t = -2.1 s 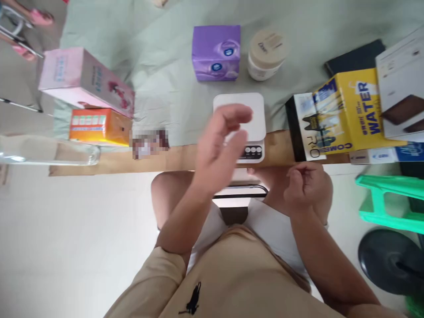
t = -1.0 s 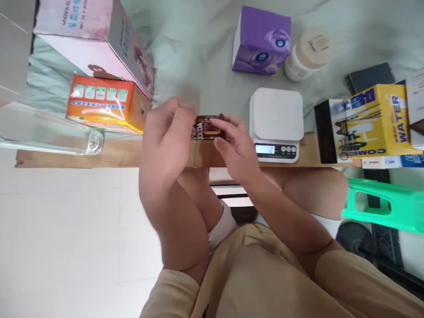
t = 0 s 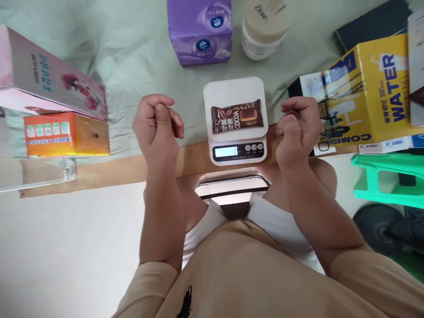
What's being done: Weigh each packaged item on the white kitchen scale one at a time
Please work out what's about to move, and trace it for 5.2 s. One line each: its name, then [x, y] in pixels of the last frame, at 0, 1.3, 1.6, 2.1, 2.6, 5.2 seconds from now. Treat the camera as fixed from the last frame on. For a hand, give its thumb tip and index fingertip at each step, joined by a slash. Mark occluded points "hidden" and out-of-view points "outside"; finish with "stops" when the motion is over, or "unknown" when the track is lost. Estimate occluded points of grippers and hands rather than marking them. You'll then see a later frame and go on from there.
brown cocoa snack packet: [237, 117] [245, 117] [294, 121] [285, 131] [279, 135] [279, 135]
orange soap pack: [66, 135] [66, 135] [66, 135] [66, 135] [66, 135] [251, 94]
left hand: [161, 96]/[172, 110] [165, 109]/[176, 112] [168, 105]/[178, 112] [138, 109]/[144, 118] outside [177, 75]/[242, 64]

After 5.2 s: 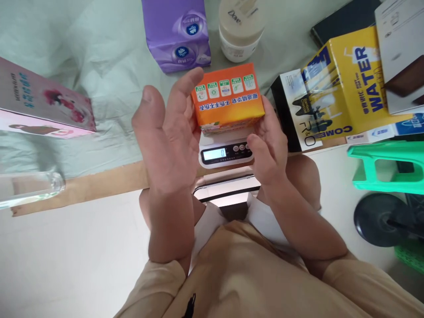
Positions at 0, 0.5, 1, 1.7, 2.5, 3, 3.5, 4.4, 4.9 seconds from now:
orange soap pack: [228, 98] [225, 99] [225, 99] [225, 99] [210, 100] outside outside [272, 33] [272, 33]
left hand: [149, 86]/[209, 71] [121, 104]/[142, 114] [132, 111]/[158, 130] [135, 90]/[156, 109] [144, 116]/[146, 108] [143, 118]/[145, 111] [148, 120]/[152, 114] [153, 118]/[155, 114] [153, 117]/[152, 114]

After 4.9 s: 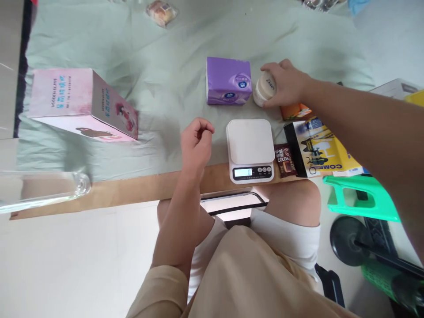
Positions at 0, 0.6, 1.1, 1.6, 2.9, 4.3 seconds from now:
cream Dove jar: [266, 88] [256, 137] [259, 134] [259, 134] [259, 134] [283, 87]
left hand: [205, 136]/[212, 135] [231, 142]/[236, 142] [232, 125]/[239, 137] [225, 132]/[226, 146] [225, 132]/[226, 149] [203, 126]/[218, 149]
right hand: [264, 105]/[262, 68] [259, 158]/[245, 114] [256, 154]/[255, 103] [291, 171]/[299, 132] [279, 156]/[284, 136] [273, 103]/[290, 69]

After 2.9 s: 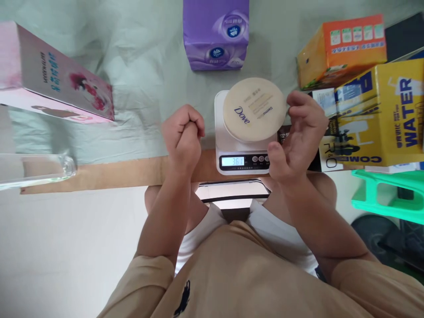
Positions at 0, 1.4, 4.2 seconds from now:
cream Dove jar: [254, 112] [298, 31] [298, 46]
purple tissue pack: [216, 33] [216, 33] [259, 110]
left hand: [198, 110]/[201, 134] [112, 95]/[183, 134] [178, 123]/[223, 108]
right hand: [272, 145]/[285, 113] [277, 60]/outside [305, 137]/[304, 86]

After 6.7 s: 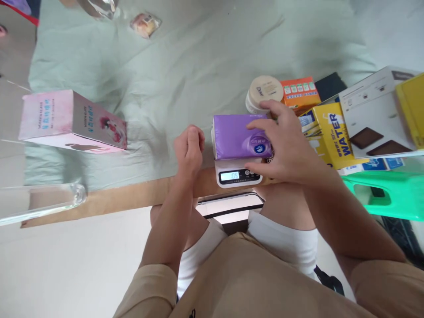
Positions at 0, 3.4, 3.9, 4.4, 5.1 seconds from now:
purple tissue pack: [242, 137] [305, 82] stops
pink glass cup box: [74, 122] [74, 122] [81, 127] [155, 111] [252, 119]
left hand: [195, 125]/[204, 147] [70, 156]/[64, 156] [55, 158]/[66, 141] [108, 134]/[134, 130] [213, 134]/[203, 116]
right hand: [244, 164]/[245, 129] [127, 121]/[116, 96] [64, 120]/[86, 122] [176, 120]/[177, 120] [287, 148]/[271, 137]

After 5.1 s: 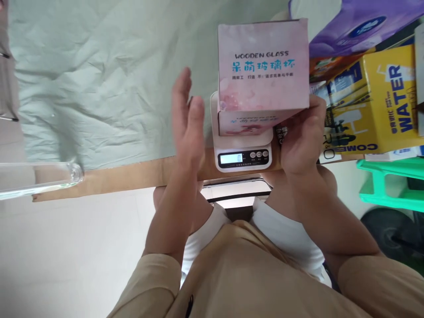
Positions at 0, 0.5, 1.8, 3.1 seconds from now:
left hand: [200, 96]/[192, 75] [172, 115]/[167, 108] [195, 100]/[175, 90] [190, 105]/[175, 81]
right hand: [311, 119]/[287, 106] [328, 129]/[302, 114] [308, 130]/[295, 117] [325, 140]/[326, 110]

